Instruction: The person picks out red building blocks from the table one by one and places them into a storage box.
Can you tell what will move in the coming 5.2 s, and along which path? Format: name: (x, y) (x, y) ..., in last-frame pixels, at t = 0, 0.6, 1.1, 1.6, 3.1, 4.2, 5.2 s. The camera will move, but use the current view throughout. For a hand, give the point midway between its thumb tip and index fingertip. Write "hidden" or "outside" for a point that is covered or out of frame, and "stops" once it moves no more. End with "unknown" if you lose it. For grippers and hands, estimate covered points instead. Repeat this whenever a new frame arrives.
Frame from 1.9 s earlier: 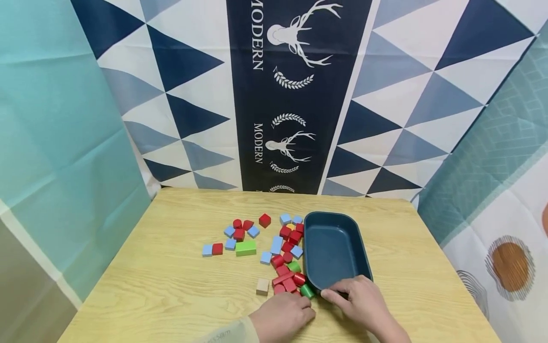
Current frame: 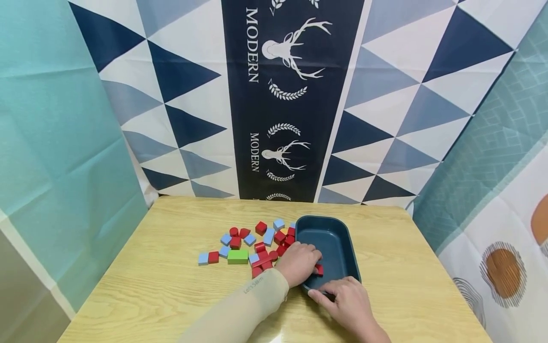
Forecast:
red cylinder block: (259, 247) (259, 247) (262, 248) hidden (317, 256) (308, 252) (308, 252)
left hand: (328, 265) (327, 262) (272, 246) (270, 251) (328, 255) (306, 242) (300, 262)

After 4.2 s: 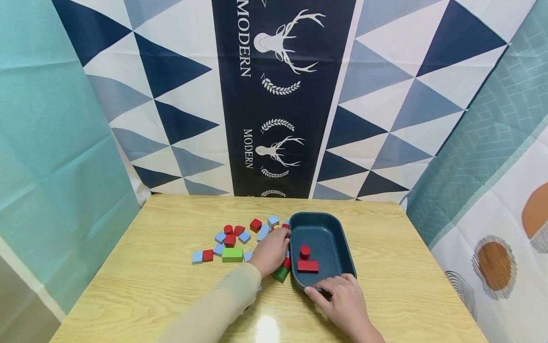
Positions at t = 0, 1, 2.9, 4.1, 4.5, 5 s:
red cylinder block: (287, 263) (285, 259) (311, 247) stops
red rectangular block: (262, 266) (262, 266) (262, 266) (261, 261) (272, 247) (308, 268)
left hand: (301, 239) (295, 259) outside (269, 262) (283, 248) (321, 269)

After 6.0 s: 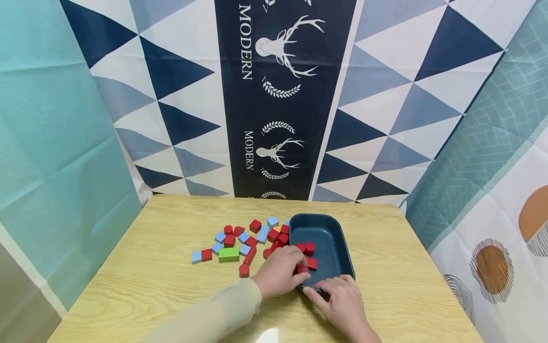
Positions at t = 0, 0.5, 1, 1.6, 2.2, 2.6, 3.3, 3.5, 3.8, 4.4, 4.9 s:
red cylinder block: (244, 271) (246, 269) (249, 268) (277, 255) (312, 274) stops
left hand: (314, 272) (266, 263) (266, 270) (294, 259) (328, 276) (329, 274) (295, 261) (238, 250) (220, 254) (217, 259) (218, 261)

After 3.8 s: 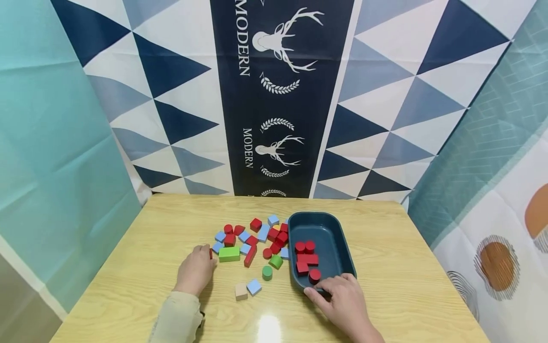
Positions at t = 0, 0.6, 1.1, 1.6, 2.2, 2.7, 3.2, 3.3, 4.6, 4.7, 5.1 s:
small red square block: (211, 253) (214, 256) (212, 257) (220, 243) (311, 263) (311, 250) (305, 248) (305, 248) (306, 243) stops
red cylinder block: (267, 253) (267, 253) (267, 253) (267, 253) (267, 253) (267, 253) (267, 253) (267, 253) (259, 256) (257, 258) (253, 261)
left hand: (220, 254) (217, 259) (218, 260) (229, 244) (318, 265) (318, 253) (316, 248) (316, 249) (265, 250) (263, 249) (257, 256)

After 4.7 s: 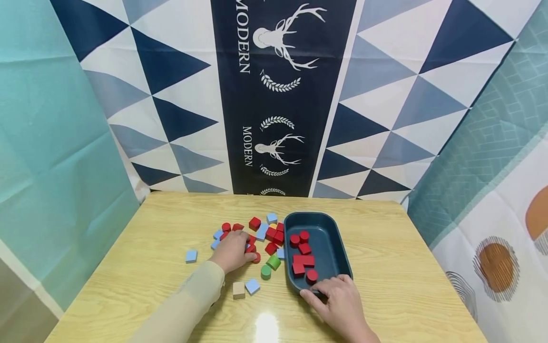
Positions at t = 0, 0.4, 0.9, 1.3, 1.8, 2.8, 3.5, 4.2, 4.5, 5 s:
long flat red block: (251, 249) (251, 251) (300, 245) (305, 249) (303, 249) (298, 247) stops
small red block: (271, 249) (271, 249) (271, 249) (271, 249) (271, 249) hidden (273, 248) (272, 251) (271, 252) (289, 237)
left hand: (262, 249) (256, 255) (308, 245) (311, 246) (315, 247) (294, 239) (284, 250) (283, 254) (281, 252) (301, 237)

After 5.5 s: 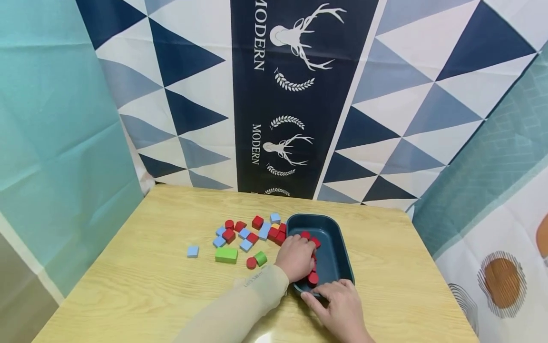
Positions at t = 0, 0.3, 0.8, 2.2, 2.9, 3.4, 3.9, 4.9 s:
small red block: (301, 245) (306, 249) (313, 256) (308, 258) stops
left hand: (322, 257) (321, 257) (320, 258) (298, 231) (299, 233) (296, 234) (294, 232) (292, 249)

